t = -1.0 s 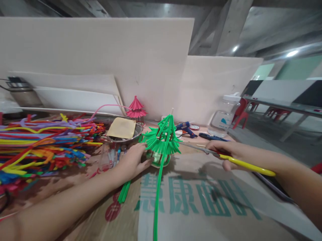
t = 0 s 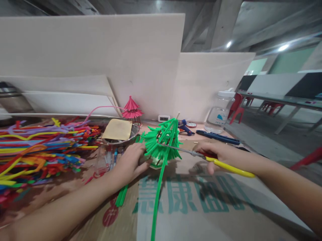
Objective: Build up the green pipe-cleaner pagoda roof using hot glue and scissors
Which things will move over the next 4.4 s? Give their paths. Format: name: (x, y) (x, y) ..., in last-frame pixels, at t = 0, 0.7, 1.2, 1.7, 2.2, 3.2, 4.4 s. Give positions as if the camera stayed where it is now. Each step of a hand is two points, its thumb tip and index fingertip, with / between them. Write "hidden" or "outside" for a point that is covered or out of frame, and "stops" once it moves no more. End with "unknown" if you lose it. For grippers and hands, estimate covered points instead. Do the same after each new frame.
scissors with yellow and red handles: (206, 158) (204, 157) (203, 142) (193, 149) stops
long green pipe cleaner: (159, 187) (158, 189) (141, 194) (141, 198) (140, 203) (135, 104) (158, 107)
right hand: (199, 170)/(202, 162) (200, 167)/(201, 165) (198, 144)/(196, 137) (196, 148)/(192, 146) stops

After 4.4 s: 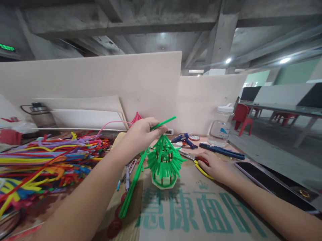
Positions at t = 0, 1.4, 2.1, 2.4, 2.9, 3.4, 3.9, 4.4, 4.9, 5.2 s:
green pipe-cleaner pagoda: (165, 161) (167, 170) (168, 170) (169, 166) (166, 166) (165, 166) (165, 167) (166, 166) (166, 166) (163, 166)
blue hot glue gun: (184, 139) (184, 139) (184, 139) (184, 139) (184, 139) (184, 139) (184, 139) (184, 139) (186, 135) (202, 126)
long green pipe cleaner: (161, 125) (164, 127) (165, 126) (162, 121) (161, 121) (159, 107) (151, 135) (155, 114) (159, 128) (158, 127)
left hand: (169, 128)/(163, 136) (170, 133)/(171, 135) (171, 133)/(173, 135) (170, 128)/(169, 132) (170, 129)/(167, 133) (160, 111)/(162, 120) (161, 121)/(164, 124) (154, 122)/(161, 122) (171, 132)/(171, 134) (169, 131)/(168, 134)
right hand: (198, 161)/(194, 159) (198, 161)/(194, 159) (198, 160)/(194, 159) (199, 160)/(194, 159) (199, 161)/(194, 159) (198, 161)/(195, 159) (200, 154)/(197, 152) (190, 136)/(191, 133) (183, 138)/(184, 135) (195, 128)/(191, 130)

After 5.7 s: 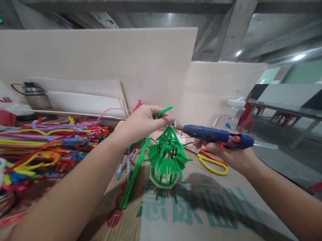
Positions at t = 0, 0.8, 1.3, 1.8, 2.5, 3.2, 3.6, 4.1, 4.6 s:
right hand: (198, 144)/(197, 143) (193, 145)/(191, 137) (191, 150)/(195, 146) (191, 152)/(194, 146) (190, 154)/(195, 147) (196, 149)/(193, 142) (200, 152)/(198, 139) (197, 155)/(197, 141) (197, 155)/(199, 143)

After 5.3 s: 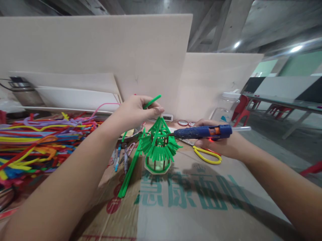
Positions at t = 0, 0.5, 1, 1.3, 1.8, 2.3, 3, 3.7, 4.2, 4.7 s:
blue hot glue gun: (203, 133) (202, 135) (203, 133) (205, 131) (207, 126) (207, 127) (207, 127) hidden (190, 119) (186, 124)
long green pipe cleaner: (151, 102) (151, 102) (151, 103) (151, 102) (155, 103) (156, 104) (156, 103) (151, 103) (136, 121) (170, 129)
left hand: (165, 111)/(160, 116) (165, 112)/(159, 116) (164, 112)/(159, 116) (165, 112)/(159, 116) (169, 112)/(165, 116) (169, 112)/(165, 117) (170, 112)/(167, 118) (166, 111)/(161, 114) (154, 79)/(156, 90) (169, 98)/(164, 112)
right hand: (191, 143)/(192, 134) (190, 145)/(193, 136) (192, 144)/(193, 135) (192, 144)/(194, 135) (190, 136)/(197, 135) (187, 138)/(196, 135) (187, 137)/(202, 137) (200, 124)/(196, 131) (184, 124)/(185, 123) (195, 127)/(196, 124)

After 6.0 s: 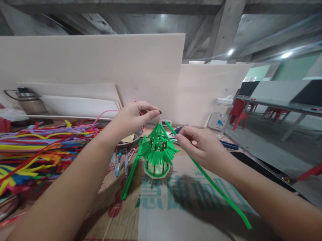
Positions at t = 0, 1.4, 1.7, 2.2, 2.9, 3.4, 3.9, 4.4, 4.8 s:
long green pipe cleaner: (209, 177) (197, 190) (198, 188) (200, 187) (181, 182) (188, 180) (182, 179) stops
left hand: (161, 112)/(160, 114) (173, 119)/(168, 125) (173, 120)/(168, 126) (173, 119)/(169, 125) (170, 118)/(166, 123) stops
right hand: (176, 136)/(186, 147) (174, 142)/(185, 151) (175, 142)/(186, 151) (174, 141)/(184, 151) (168, 150)/(180, 157) (171, 147)/(181, 156) (171, 146)/(184, 154) (177, 138)/(168, 137) (176, 137)/(167, 133)

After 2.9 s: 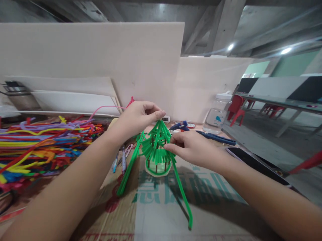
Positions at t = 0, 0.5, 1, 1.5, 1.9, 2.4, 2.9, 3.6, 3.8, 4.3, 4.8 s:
green pipe-cleaner pagoda: (158, 148) (158, 148) (158, 148) (160, 148) (160, 148) (160, 147) (160, 147) (161, 148) (162, 147) (159, 143) (159, 138)
long green pipe cleaner: (178, 177) (184, 176) (179, 175) (176, 174) (177, 175) (152, 180) (146, 173) (149, 175) (151, 176) (163, 170) (160, 161)
left hand: (166, 113)/(162, 119) (166, 113)/(162, 119) (165, 114)/(162, 119) (166, 114)/(163, 119) (166, 114)/(164, 119) (165, 112)/(163, 116) (154, 111)/(157, 111) (153, 164)/(157, 157) (157, 166)/(160, 157) (155, 162)/(151, 158) (151, 155)/(147, 152)
right hand: (165, 146)/(177, 152) (168, 143)/(178, 152) (168, 141)/(181, 149) (174, 133)/(165, 133) (173, 133)/(163, 129) (183, 123)/(175, 122) (193, 142)/(195, 143) (198, 153)/(189, 143) (194, 150)/(193, 144) (191, 148)/(190, 145) unknown

